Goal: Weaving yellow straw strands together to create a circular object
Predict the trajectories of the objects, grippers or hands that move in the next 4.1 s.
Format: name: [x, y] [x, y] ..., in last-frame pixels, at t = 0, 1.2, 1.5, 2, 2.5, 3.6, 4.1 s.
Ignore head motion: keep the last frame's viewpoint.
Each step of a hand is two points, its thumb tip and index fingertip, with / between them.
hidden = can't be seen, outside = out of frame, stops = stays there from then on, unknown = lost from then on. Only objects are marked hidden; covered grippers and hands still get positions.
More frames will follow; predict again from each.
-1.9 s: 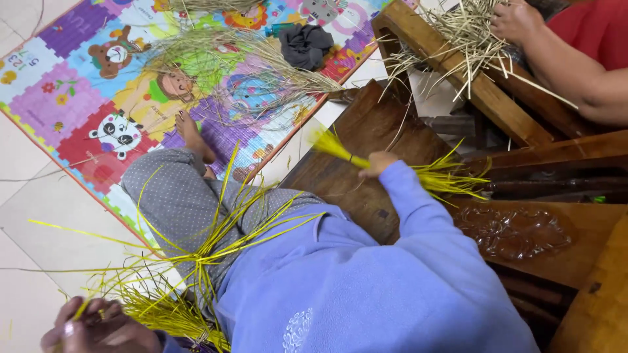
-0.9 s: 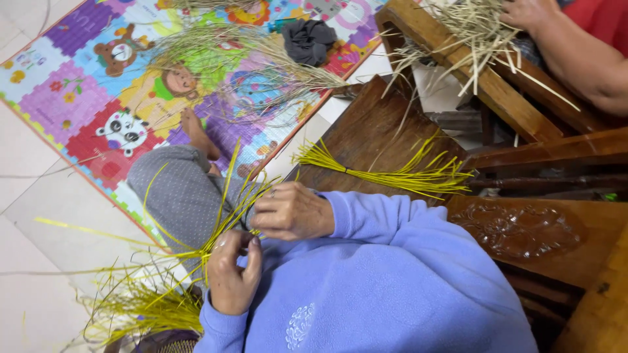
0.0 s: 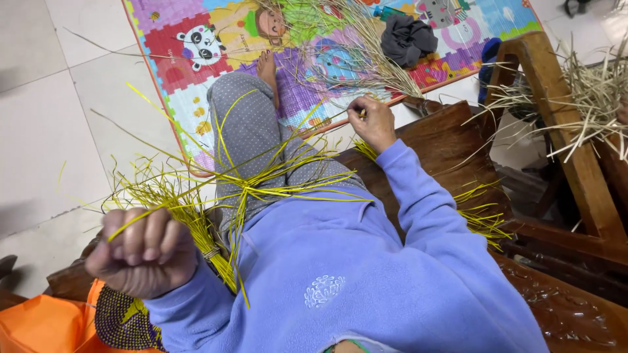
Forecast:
single yellow straw strand: [240, 165] [293, 150] [249, 176] hidden hidden hidden hidden
left hand: [102, 248]/[115, 258] [261, 179]/[263, 173] [179, 223]/[181, 218] [78, 283]/[50, 287] [229, 196]/[230, 195] [247, 194]/[246, 193] [245, 191]/[244, 191]
right hand: [350, 113]/[349, 111] [293, 145]/[292, 146] [309, 137]/[308, 134] [245, 182]/[246, 179] [243, 188]/[247, 184] [305, 97]/[312, 102] [256, 198]/[259, 190]

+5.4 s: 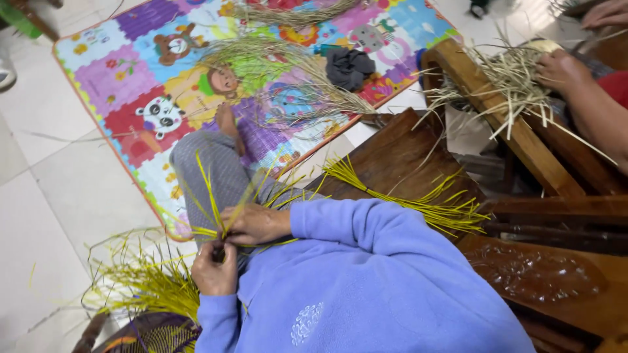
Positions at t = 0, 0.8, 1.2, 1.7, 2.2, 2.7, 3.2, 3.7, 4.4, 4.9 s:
radial yellow straw weaving: [224, 235] [230, 237] [208, 241] [202, 245] [207, 247] [207, 248] [204, 250] [203, 249] [209, 249] [206, 254]
left hand: [226, 245]/[223, 245] [228, 244]/[230, 242] [225, 243]/[219, 241] [215, 238]/[216, 240] [227, 242]/[221, 243] [225, 240]/[224, 240] [224, 244]/[220, 243] [223, 247]/[217, 244] [233, 249]/[231, 244] [227, 257]/[226, 250]
right hand: [224, 242]/[220, 241] [233, 237]/[235, 236] [221, 244]/[221, 233] [241, 245]/[243, 245] [226, 242]/[219, 238] [224, 244]/[214, 244] [218, 243]/[215, 245] [217, 246]/[219, 242] [180, 312]/[176, 310] [225, 326]/[219, 325]

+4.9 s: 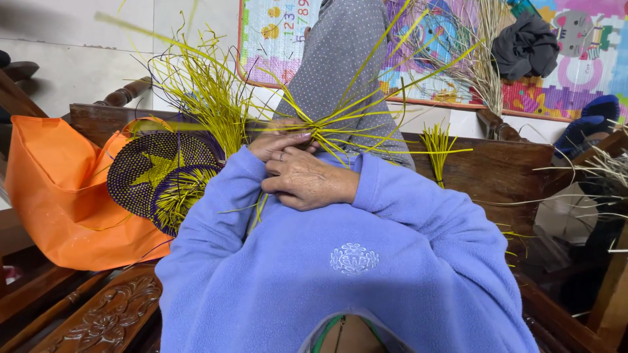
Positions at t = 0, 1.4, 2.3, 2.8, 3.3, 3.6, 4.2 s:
left hand: [313, 140]/[315, 133] [313, 132]/[308, 133] [313, 127]/[311, 125] [320, 130]/[314, 128] [310, 129]/[311, 128] [312, 125]/[313, 126] [301, 128]/[297, 124]
right hand: [275, 197]/[271, 192] [275, 205]/[281, 199] [313, 130]/[315, 126] [333, 114]/[333, 109] [315, 147]/[317, 141] [313, 157]/[308, 154] [306, 162]/[293, 157]

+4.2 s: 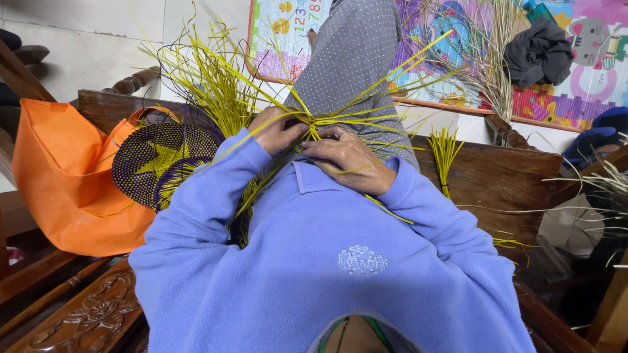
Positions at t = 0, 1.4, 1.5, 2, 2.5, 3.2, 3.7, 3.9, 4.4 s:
left hand: [310, 127]/[307, 122] [309, 128]/[307, 126] [307, 127]/[305, 125] [320, 127]/[318, 125] [316, 123]/[312, 126] [322, 127]/[320, 125] [318, 127]/[314, 123] [315, 128]/[312, 122] [313, 125]/[314, 118]
right hand: [314, 161]/[301, 155] [313, 161]/[311, 159] [315, 159]/[314, 155] [331, 137]/[335, 137] [325, 143]/[324, 140] [327, 141]/[323, 130] [322, 134]/[323, 132] [321, 133]/[314, 122] [318, 136]/[323, 134]

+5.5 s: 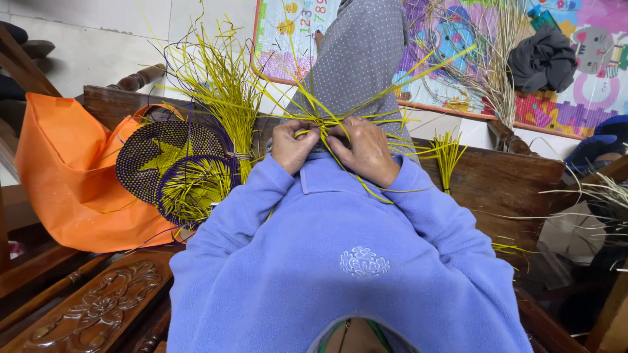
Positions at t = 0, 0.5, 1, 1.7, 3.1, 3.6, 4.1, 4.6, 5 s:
radial yellow straw weaving: [323, 126] [323, 124] [319, 124] [317, 124] [321, 126] [319, 130] [316, 128] [310, 115] [312, 107]
left hand: [319, 131]/[318, 126] [322, 134]/[323, 129] [316, 127]/[316, 129] [311, 124]/[311, 123] [318, 131]/[317, 130] [316, 134]/[311, 129] [313, 136]/[311, 133] [309, 119]/[307, 115] [312, 113]/[310, 111]
right hand: [330, 140]/[331, 136] [328, 124]/[325, 123] [563, 91]/[477, 166] [318, 145]/[330, 133] [324, 138]/[329, 137] [326, 138]/[324, 128] [322, 135]/[320, 133] [306, 139]/[324, 110] [423, 98]/[411, 86]

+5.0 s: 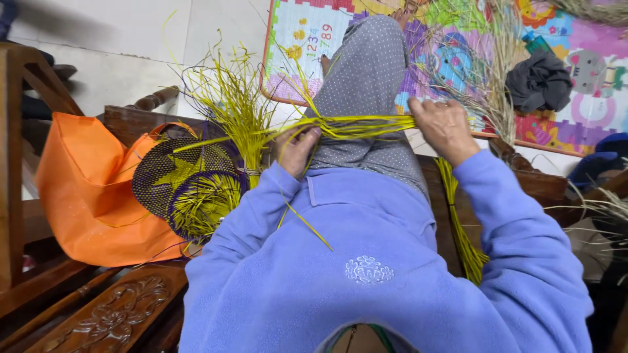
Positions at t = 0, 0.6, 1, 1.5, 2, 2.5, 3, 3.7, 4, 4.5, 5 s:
radial yellow straw weaving: [321, 123] [329, 135] [326, 133] [323, 132] [327, 133] [327, 135] [327, 133] [322, 131] [327, 133] [327, 134] [317, 132]
left hand: [320, 129]/[318, 127] [330, 141]/[327, 141] [327, 140]/[324, 137] [325, 145]/[323, 138] [325, 139]/[321, 135] [331, 143]/[330, 140] [325, 140]/[325, 138] [322, 143]/[324, 141] [321, 139]/[327, 140] [326, 141]/[328, 142] [327, 147]/[319, 150]
right hand: [425, 114]/[413, 104] [347, 147]/[346, 144] [332, 143]/[328, 137] [326, 142]/[321, 133] [334, 146]/[332, 142] [321, 172]/[306, 170] [336, 142]/[333, 132] [325, 140]/[327, 138] [330, 148]/[329, 147] [331, 145]/[328, 148] [320, 127]/[314, 126]

